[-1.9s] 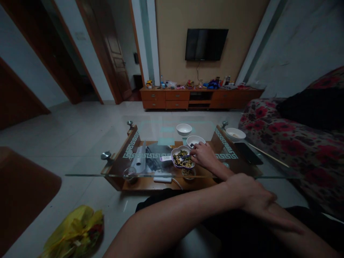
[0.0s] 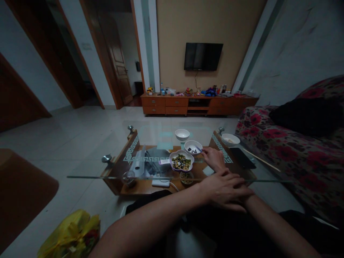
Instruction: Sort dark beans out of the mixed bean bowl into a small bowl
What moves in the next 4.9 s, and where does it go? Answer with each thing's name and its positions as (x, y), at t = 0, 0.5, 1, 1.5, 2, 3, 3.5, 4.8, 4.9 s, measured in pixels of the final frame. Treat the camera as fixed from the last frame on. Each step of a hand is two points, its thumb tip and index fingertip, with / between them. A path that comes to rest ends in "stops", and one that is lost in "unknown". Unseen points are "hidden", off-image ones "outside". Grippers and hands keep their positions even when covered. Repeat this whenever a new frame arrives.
small purple tweezers: (199, 149) (179, 143) (164, 145) (172, 154) (176, 156) (178, 159) stops
left hand: (249, 214)/(251, 193) (182, 148)/(183, 145) (163, 149)/(165, 145) (170, 156)/(173, 155) (176, 157)/(174, 159) (177, 159)/(174, 163) (177, 159)/(174, 162) (177, 160)/(175, 163) (178, 157)/(177, 160)
right hand: (202, 152)/(200, 151) (181, 149)/(178, 149) (203, 151)/(211, 138) (206, 158)/(214, 148) (207, 158)/(213, 150) unknown

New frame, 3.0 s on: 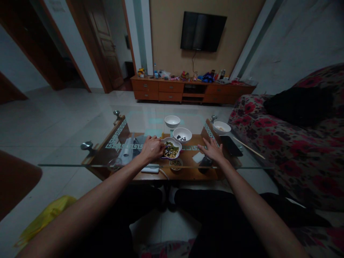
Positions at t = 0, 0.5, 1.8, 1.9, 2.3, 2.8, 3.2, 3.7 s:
small purple tweezers: (165, 147) (165, 147) (165, 146) (166, 147) (170, 139) (162, 146) stops
left hand: (164, 147)/(162, 150) (164, 147)/(162, 150) (164, 147)/(162, 151) (166, 145)/(164, 147) (168, 140)/(168, 140) (160, 146)/(158, 148) stops

